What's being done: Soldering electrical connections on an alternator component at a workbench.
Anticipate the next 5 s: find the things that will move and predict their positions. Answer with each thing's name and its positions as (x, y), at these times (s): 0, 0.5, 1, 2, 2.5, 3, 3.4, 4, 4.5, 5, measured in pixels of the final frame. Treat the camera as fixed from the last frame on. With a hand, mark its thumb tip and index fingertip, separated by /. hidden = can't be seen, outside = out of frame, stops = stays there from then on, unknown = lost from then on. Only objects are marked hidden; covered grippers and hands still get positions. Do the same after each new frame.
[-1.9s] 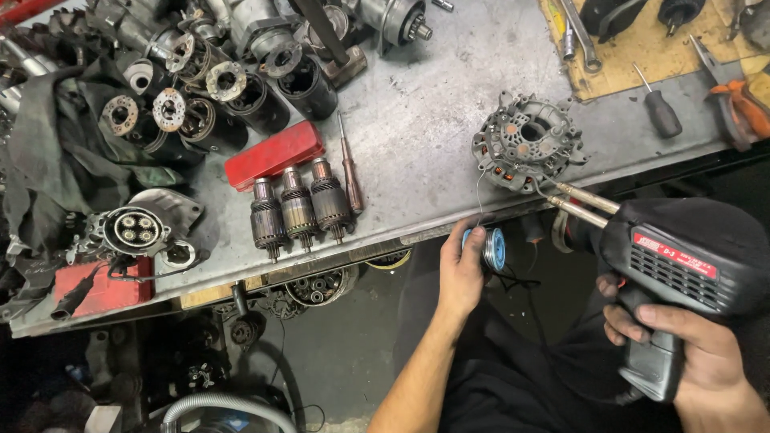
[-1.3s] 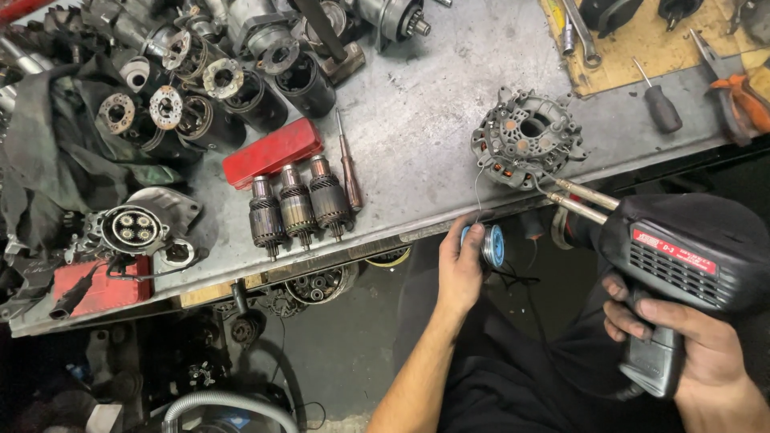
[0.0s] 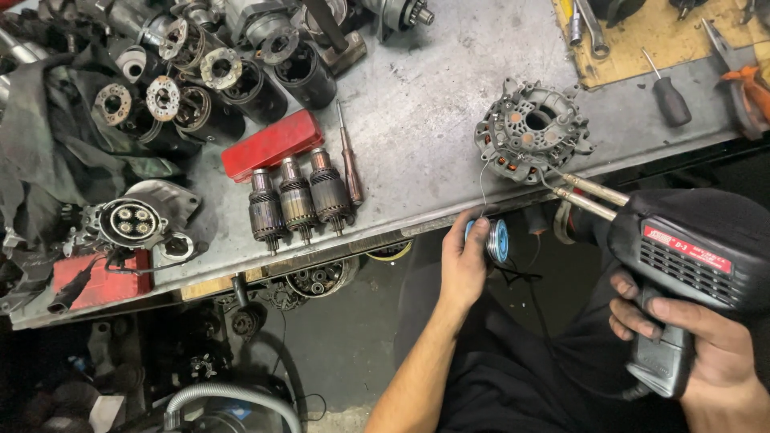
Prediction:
black soldering gun: (681, 253) (678, 253) (685, 255) (682, 251) (687, 252) (682, 251) (686, 250) (682, 250) (697, 255) (697, 251)
blue solder wire spool: (491, 239) (492, 239) (494, 239) (493, 239) (493, 239) (493, 239) (492, 239) (491, 240) (426, 200) (427, 193)
left hand: (483, 225)/(492, 209) (485, 225)/(492, 209) (486, 225)/(496, 209) (485, 226)/(494, 209) (486, 226)/(493, 210) (486, 225)/(495, 209) (485, 225)/(493, 210) (481, 227)/(493, 211) (424, 194)/(424, 182) (441, 181)/(415, 167)
right hand: (662, 314)/(630, 249) (660, 312)/(629, 252) (666, 314)/(633, 249) (665, 315)/(634, 243) (670, 315)/(635, 251) (666, 314)/(632, 249) (670, 314)/(636, 246) (667, 314)/(627, 247) (679, 311)/(640, 257) (675, 313)/(638, 253)

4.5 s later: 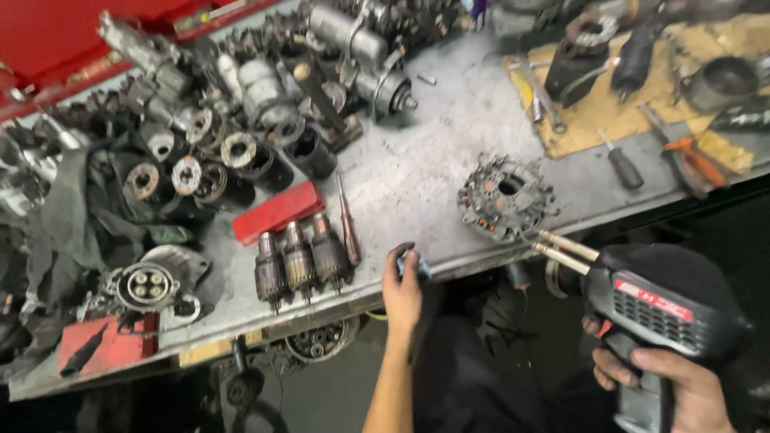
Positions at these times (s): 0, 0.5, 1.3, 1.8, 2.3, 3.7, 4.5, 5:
black soldering gun: (650, 308) (646, 304) (652, 304) (687, 315) (707, 324) (697, 340) (714, 336) (715, 331)
blue solder wire spool: (414, 265) (414, 258) (408, 246) stops
round gray alternator housing: (504, 197) (504, 197) (504, 197) (503, 201) (521, 204) (520, 200) (521, 200) (506, 201)
left hand: (412, 258)/(413, 247) (427, 247)/(404, 234) (486, 248)/(453, 214) (505, 240)/(474, 235) (538, 259)/(481, 179) (532, 254)/(476, 177) (535, 255)/(477, 177) (503, 250)/(451, 172)
right hand: (643, 361)/(605, 311) (638, 362)/(600, 308) (646, 361)/(602, 305) (681, 366)/(628, 323) (698, 376)/(651, 335) (678, 387)/(648, 335) (687, 386)/(637, 335) (705, 385)/(659, 335)

